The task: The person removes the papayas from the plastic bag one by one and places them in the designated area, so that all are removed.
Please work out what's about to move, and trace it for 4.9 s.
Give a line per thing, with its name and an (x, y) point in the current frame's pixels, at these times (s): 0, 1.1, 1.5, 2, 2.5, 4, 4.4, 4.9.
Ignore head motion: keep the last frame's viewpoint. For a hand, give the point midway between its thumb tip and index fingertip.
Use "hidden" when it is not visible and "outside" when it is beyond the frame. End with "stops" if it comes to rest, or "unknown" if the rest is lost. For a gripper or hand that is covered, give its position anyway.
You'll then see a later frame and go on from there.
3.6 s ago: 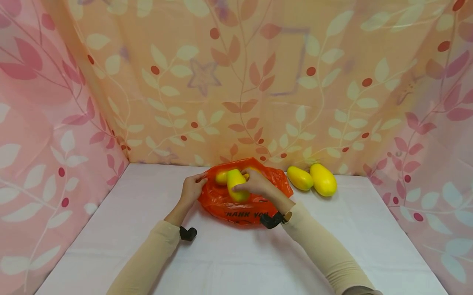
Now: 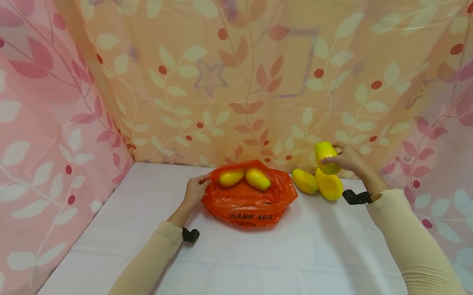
yellow papaya: (327, 158) (347, 166) (352, 171) (354, 179) (353, 185) stops
right hand: (327, 153) (349, 164) (354, 170) (354, 178) (353, 184) (356, 181) (354, 166) (332, 151)

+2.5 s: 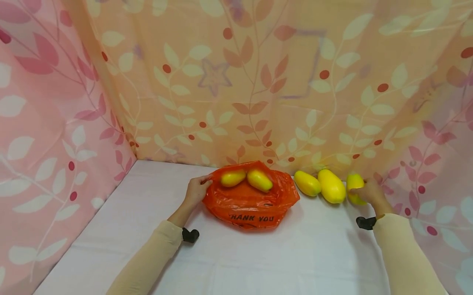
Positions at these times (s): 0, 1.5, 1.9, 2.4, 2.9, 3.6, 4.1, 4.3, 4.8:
right hand: (357, 187) (359, 184) (358, 170) (336, 153) (315, 146) (288, 146) (272, 151) (267, 154) (257, 164)

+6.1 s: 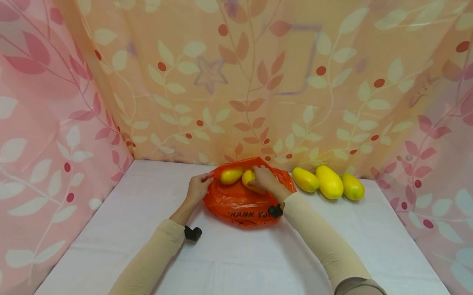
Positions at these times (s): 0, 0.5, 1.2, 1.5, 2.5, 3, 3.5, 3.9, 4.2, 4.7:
yellow papaya: (253, 181) (253, 183) (253, 178) (256, 174) (288, 172) (302, 178) (310, 189) (313, 195) (313, 199) (314, 204)
right hand: (249, 177) (248, 180) (249, 175) (253, 171) (286, 166) (301, 171) (310, 183) (311, 190) (312, 194) (311, 199)

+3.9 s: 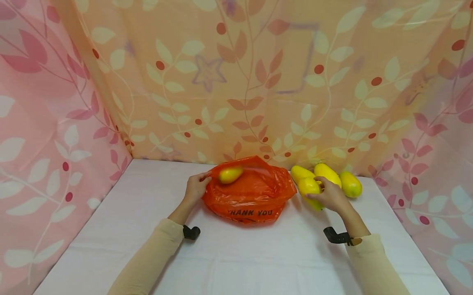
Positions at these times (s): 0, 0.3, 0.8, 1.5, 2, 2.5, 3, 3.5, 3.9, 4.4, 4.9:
yellow papaya: (311, 193) (312, 197) (313, 202) stops
right hand: (310, 188) (310, 192) (309, 197) (310, 198) (310, 198) (310, 199) (310, 200) (311, 198) (311, 199) (309, 188) (283, 172)

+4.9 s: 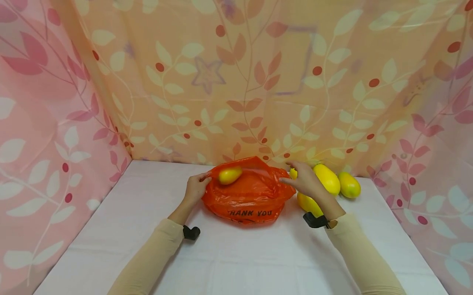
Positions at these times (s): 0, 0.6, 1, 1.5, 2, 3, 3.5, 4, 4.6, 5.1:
yellow papaya: (230, 175) (230, 175) (230, 175) (228, 174) (228, 175) (233, 183) (238, 178) (244, 176) (249, 174) (255, 172)
right hand: (282, 172) (254, 168) (239, 172) (226, 176) (226, 177) (227, 183) (231, 178) (237, 177) (241, 173) (247, 170)

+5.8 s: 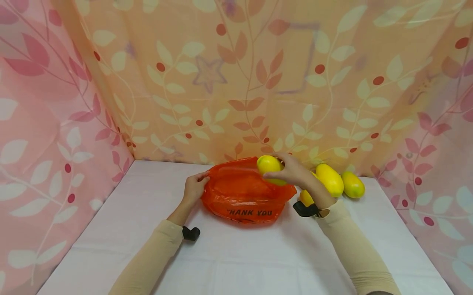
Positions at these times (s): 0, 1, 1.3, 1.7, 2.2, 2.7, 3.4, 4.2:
yellow papaya: (273, 170) (298, 172) (304, 173) (311, 175) (323, 179) (334, 186) (344, 197) (348, 210)
right hand: (264, 166) (291, 167) (299, 167) (307, 169) (318, 172) (330, 178) (341, 190) (345, 202)

